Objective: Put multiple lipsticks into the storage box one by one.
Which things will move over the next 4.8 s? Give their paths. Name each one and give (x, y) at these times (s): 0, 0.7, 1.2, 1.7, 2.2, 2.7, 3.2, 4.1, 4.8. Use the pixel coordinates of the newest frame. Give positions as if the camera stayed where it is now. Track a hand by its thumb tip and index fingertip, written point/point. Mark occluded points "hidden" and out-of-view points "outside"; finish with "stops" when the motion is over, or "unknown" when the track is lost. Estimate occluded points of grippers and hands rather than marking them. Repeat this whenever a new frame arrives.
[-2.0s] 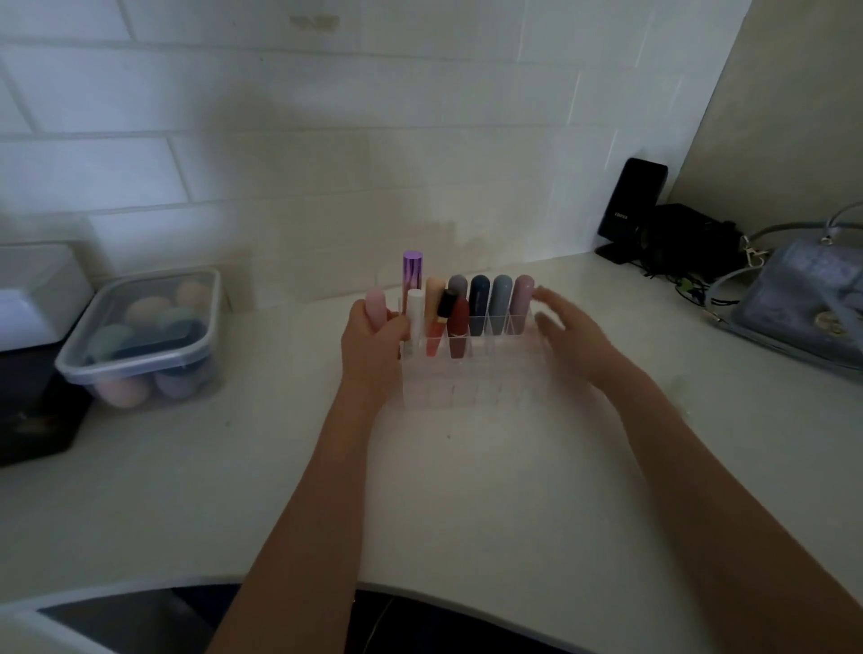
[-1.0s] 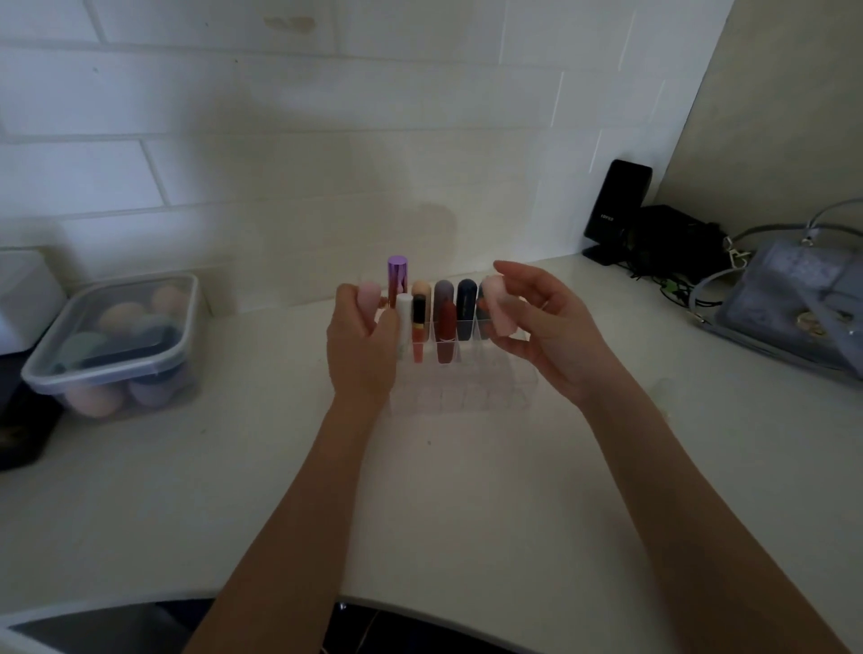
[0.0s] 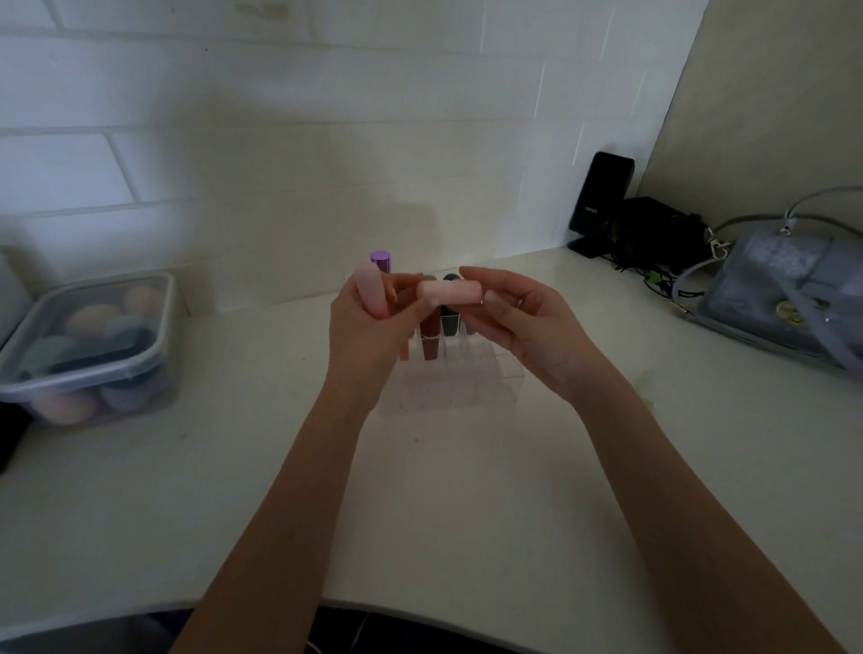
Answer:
coral and pink lipstick: (372, 291) (388, 295) (388, 294) (437, 300) (448, 294) (455, 304) (454, 332) (454, 326) hidden
pale pink lipstick: (449, 291) (457, 311) (459, 310) (497, 305) (492, 314) (486, 323) (485, 316) (484, 303) (477, 331)
left hand: (438, 295)/(425, 283) (447, 294)/(426, 295) (383, 275)/(389, 309) (455, 309)/(439, 289) (443, 300)/(439, 267) (446, 304)/(449, 281) (408, 313)/(435, 305) (437, 313)/(444, 310) (487, 344)/(471, 347)
right hand: (478, 299)/(462, 271) (448, 303)/(449, 280) (467, 319)/(462, 290) (505, 283)/(492, 269) (465, 293)/(456, 298) (440, 312)/(451, 261) (458, 302)/(448, 293) (482, 282)/(479, 269) (527, 307)/(520, 296)

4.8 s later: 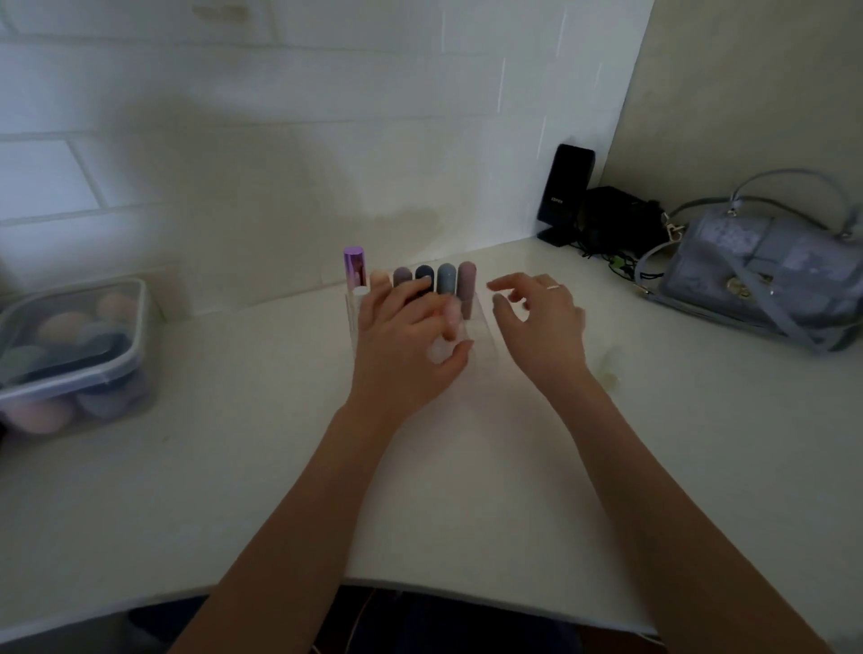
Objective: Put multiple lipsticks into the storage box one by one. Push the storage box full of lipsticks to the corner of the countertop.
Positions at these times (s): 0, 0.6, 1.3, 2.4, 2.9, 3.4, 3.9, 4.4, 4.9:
clear plastic lipstick storage box: (426, 357) (426, 357) (426, 357) (426, 357) (423, 353) (455, 358) stops
translucent white lipstick: (610, 369) (555, 346) (493, 333) (497, 291) (471, 319) hidden hidden hidden hidden
orange lip gloss with black cap: (390, 321) (390, 321) (390, 321) (390, 321) (390, 321) (390, 321) (426, 323) stops
left hand: (462, 332)/(446, 335) (486, 356)/(473, 336) (485, 349)/(468, 317) (421, 306)/(416, 314) (329, 308)/(349, 302) (384, 299)/(399, 287) (378, 303)/(394, 286) (380, 308)/(392, 293) (381, 311)/(397, 297)
right hand: (498, 295)/(491, 284) (566, 354)/(556, 334) (513, 332)/(505, 306) (505, 289)/(507, 269) (485, 315)/(463, 291) (453, 290)/(443, 269) (419, 281)/(411, 279) (428, 283)/(410, 278) (412, 280)/(432, 288)

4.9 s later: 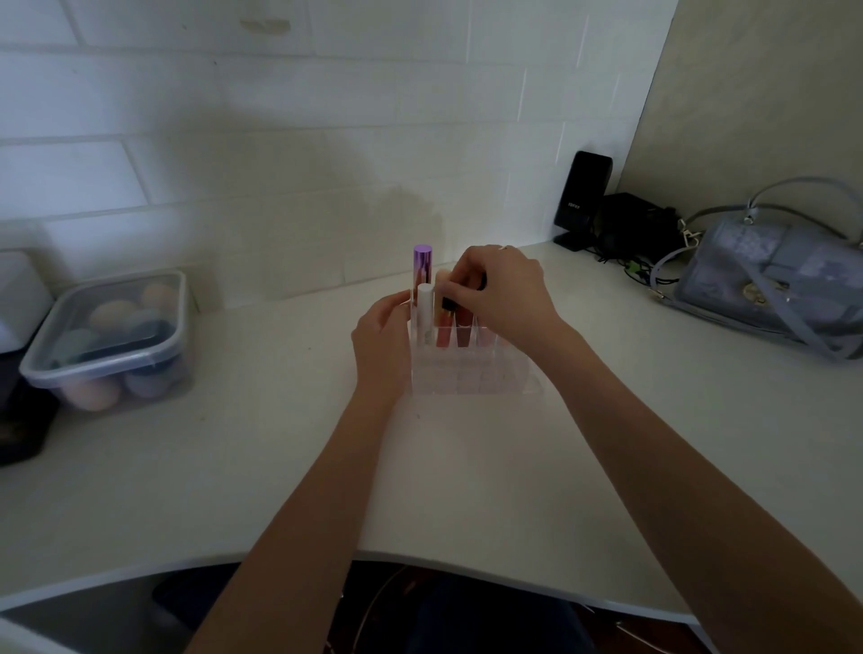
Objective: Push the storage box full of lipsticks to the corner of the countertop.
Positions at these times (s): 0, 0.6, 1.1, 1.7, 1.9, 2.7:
clear plastic lipstick storage box: (473, 352) (473, 352) (474, 351) (402, 331) (353, 322) (258, 312)
left hand: (404, 306)/(419, 293) (404, 304)/(419, 294) (401, 307)/(411, 292) (332, 322)/(346, 324) (285, 315)/(299, 321) (273, 316)/(207, 314)
right hand: (435, 277)/(453, 285) (436, 282)/(448, 283) (561, 267)/(547, 258) (464, 294)/(458, 304) (412, 285)/(405, 291) (309, 272)/(321, 263)

